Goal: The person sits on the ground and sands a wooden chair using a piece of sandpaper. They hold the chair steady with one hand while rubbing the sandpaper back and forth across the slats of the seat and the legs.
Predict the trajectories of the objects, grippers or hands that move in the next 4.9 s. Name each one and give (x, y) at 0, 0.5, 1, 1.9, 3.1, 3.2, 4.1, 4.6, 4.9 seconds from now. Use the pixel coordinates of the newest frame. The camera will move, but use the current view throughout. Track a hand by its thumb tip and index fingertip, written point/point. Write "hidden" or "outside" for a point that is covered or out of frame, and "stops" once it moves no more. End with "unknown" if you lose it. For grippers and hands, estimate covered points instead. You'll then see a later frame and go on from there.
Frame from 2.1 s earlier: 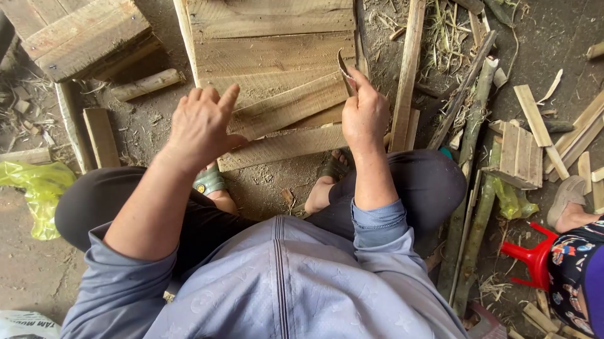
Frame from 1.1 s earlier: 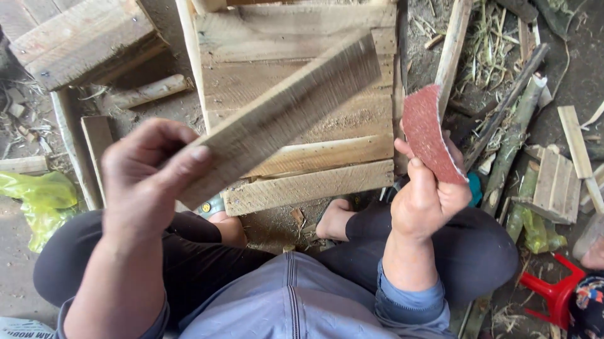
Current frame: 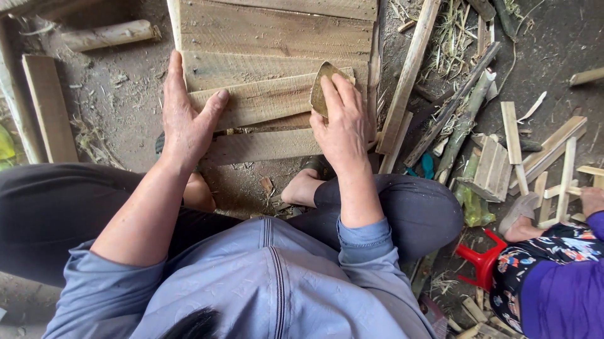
red sandpaper piece: (328, 87) (264, 99) (351, 69) (322, 84) (269, 115) (287, 107) (270, 118) (348, 100) (350, 92)
left hand: (223, 94)/(176, 54) (225, 93)/(180, 57) (221, 96)/(173, 58) (223, 100)/(174, 63) (218, 94)/(178, 66) stops
right hand: (316, 111)/(324, 77) (265, 122)/(250, 99) (351, 96)/(344, 70) (320, 108)/(309, 85) (270, 139)/(255, 121) (288, 127)/(273, 109) (276, 141)/(258, 124) (358, 126)/(351, 100) (360, 113)/(354, 105)

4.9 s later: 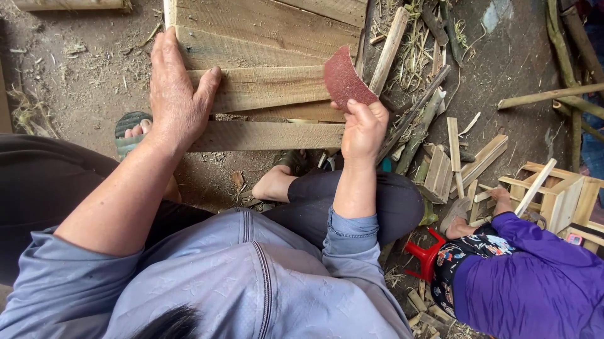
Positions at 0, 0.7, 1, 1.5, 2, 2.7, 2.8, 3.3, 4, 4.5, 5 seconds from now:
flat wooden slat: (267, 88) (266, 90) (264, 91) (263, 89) (265, 87) (264, 89) (264, 87) (259, 88) (303, 87) (318, 71) (293, 62)
red sandpaper piece: (346, 81) (317, 73) (286, 79) (330, 73) (329, 74) (267, 75) (263, 74) (270, 97) (366, 103) (405, 103) (407, 106)
left hand: (212, 71)/(171, 28) (213, 73)/(171, 32) (211, 74)/(170, 29) (212, 73)/(173, 28) (214, 68)/(173, 25) (213, 67)/(176, 25) (214, 67)/(176, 24) (206, 72)/(169, 29) (266, 85)/(267, 33) (338, 60)/(324, 63) (310, 52)/(303, 60)
right hand: (352, 103)/(350, 94) (322, 93)/(316, 71) (286, 93)/(271, 78) (325, 91)/(317, 64) (324, 95)/(321, 70) (269, 92)/(255, 70) (268, 94)/(252, 72) (270, 117)/(260, 95) (363, 123)/(370, 102) (393, 124)/(413, 104) (396, 122)/(414, 108)

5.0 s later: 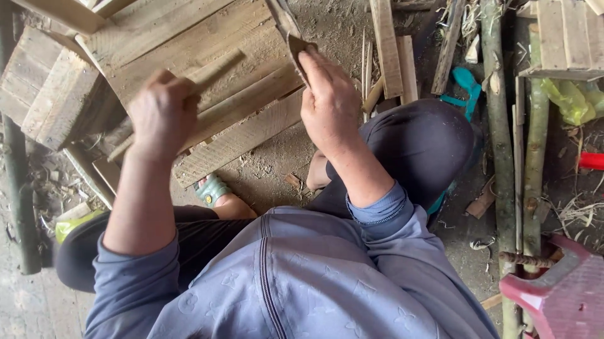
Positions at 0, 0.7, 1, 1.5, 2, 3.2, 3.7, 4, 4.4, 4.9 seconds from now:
flat wooden slat: (179, 104) (64, 86) (156, 94) (200, 106) (196, 104) (200, 104) stops
red sandpaper piece: (300, 55) (292, 44) (279, 41) (252, 64) (250, 63) (255, 58) (258, 68) (251, 68) (259, 64) (224, 90)
left hand: (191, 83)/(193, 92) (26, 95)/(13, 88) (115, 110)/(122, 127) (141, 131)/(131, 132) (185, 132)/(137, 107) (181, 124)/(149, 100) (183, 122)/(106, 110) (181, 122)/(110, 109) (182, 122)/(112, 108) (184, 122)/(117, 110)
right hand: (312, 74)/(302, 52) (309, 76)/(295, 40) (294, 63)/(275, 38) (270, 81)/(248, 60) (272, 90)/(247, 58) (275, 85)/(251, 57) (262, 86)/(245, 70) (261, 91)/(238, 72) (271, 84)/(255, 60) (226, 102)/(211, 87)

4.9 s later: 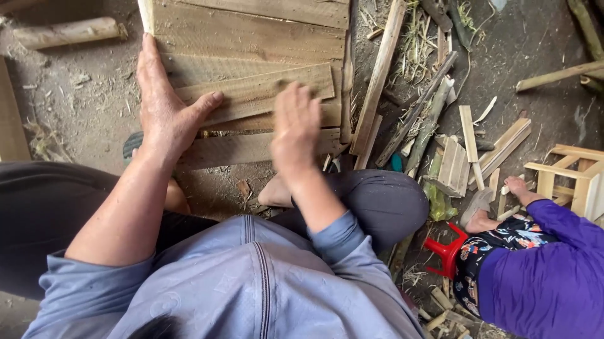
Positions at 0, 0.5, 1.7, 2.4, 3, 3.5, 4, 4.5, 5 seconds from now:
red sandpaper piece: (291, 92) (278, 102) (290, 94) (259, 103) (319, 73) (308, 67) (322, 90) (317, 85) (297, 87)
left hand: (221, 95)/(147, 37) (220, 98)/(147, 40) (218, 93)/(150, 40) (212, 90)/(151, 42) stops
right hand: (284, 103)/(279, 82) (280, 123)/(266, 100) (278, 106)/(279, 85) (261, 122)/(247, 108) (323, 97)/(307, 68) (304, 84)/(293, 65) (325, 111)/(312, 91) (325, 110)/(303, 86) (305, 112)/(279, 92)

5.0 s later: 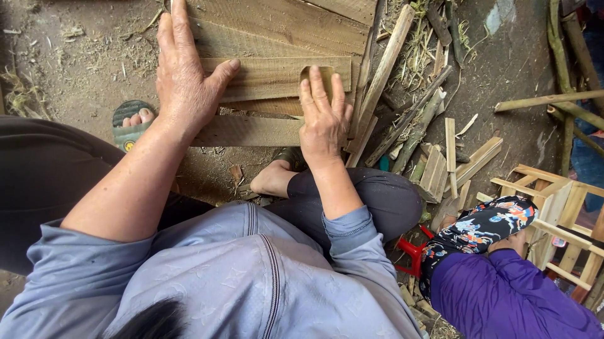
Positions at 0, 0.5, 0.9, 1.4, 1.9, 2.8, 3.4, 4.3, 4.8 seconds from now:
flat wooden slat: (275, 78) (274, 80) (274, 82) (276, 82) (275, 80) (279, 77) (284, 76) (287, 75) (288, 69)
red sandpaper piece: (317, 79) (330, 83) (329, 85) (335, 80) (323, 78) (275, 90) (347, 82) (344, 81) (274, 92)
left hand: (231, 62)/(178, 3) (232, 64)/(177, 6) (233, 67)/(179, 9) (232, 67)/(179, 9) (233, 65)/(180, 8) (235, 61)/outside (236, 59)/outside (242, 53)/outside (239, 50)/outside
right hand: (319, 106)/(298, 81) (331, 96)/(314, 86) (333, 98)/(316, 90) (340, 97)/(321, 80) (324, 99)/(306, 76) (280, 116)/(269, 96) (346, 101)/(344, 80) (336, 102)/(342, 82) (272, 116)/(273, 97)

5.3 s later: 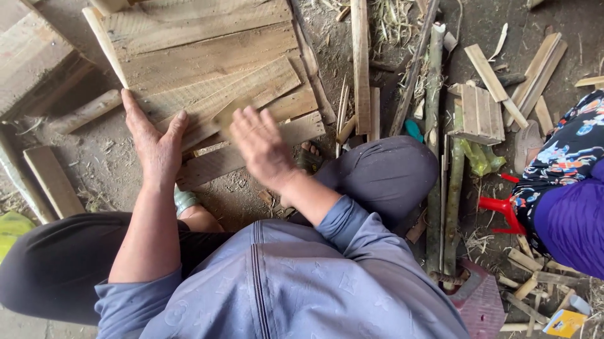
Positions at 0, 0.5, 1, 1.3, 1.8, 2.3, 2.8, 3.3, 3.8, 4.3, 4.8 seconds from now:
flat wooden slat: (231, 104) (227, 105) (225, 105) (225, 105) (225, 95) (227, 81) (241, 108) (247, 96) (248, 102) (217, 105) (221, 96)
red sandpaper piece: (234, 116) (263, 96) (288, 75) (326, 78) (334, 97) (398, 144) (392, 153) (353, 126) (303, 63) (281, 66) (293, 59)
left hand: (184, 113)/(123, 90) (183, 114)/(119, 91) (184, 115)/(119, 91) (211, 141)/(183, 108) (197, 113)/(189, 114) (181, 103)/(181, 108) (233, 143)/(204, 119) (233, 143)/(219, 116) (218, 138)/(217, 120) (196, 136)/(198, 115) (190, 131)/(188, 109)
right hand: (246, 134)/(229, 123) (269, 111)/(257, 95) (297, 98)/(286, 79) (333, 105)/(324, 80) (346, 120)/(334, 100) (399, 168)/(404, 146) (387, 173)/(385, 156) (351, 132)/(353, 141) (312, 88)/(299, 64) (288, 88)/(277, 56) (300, 82)/(293, 47)

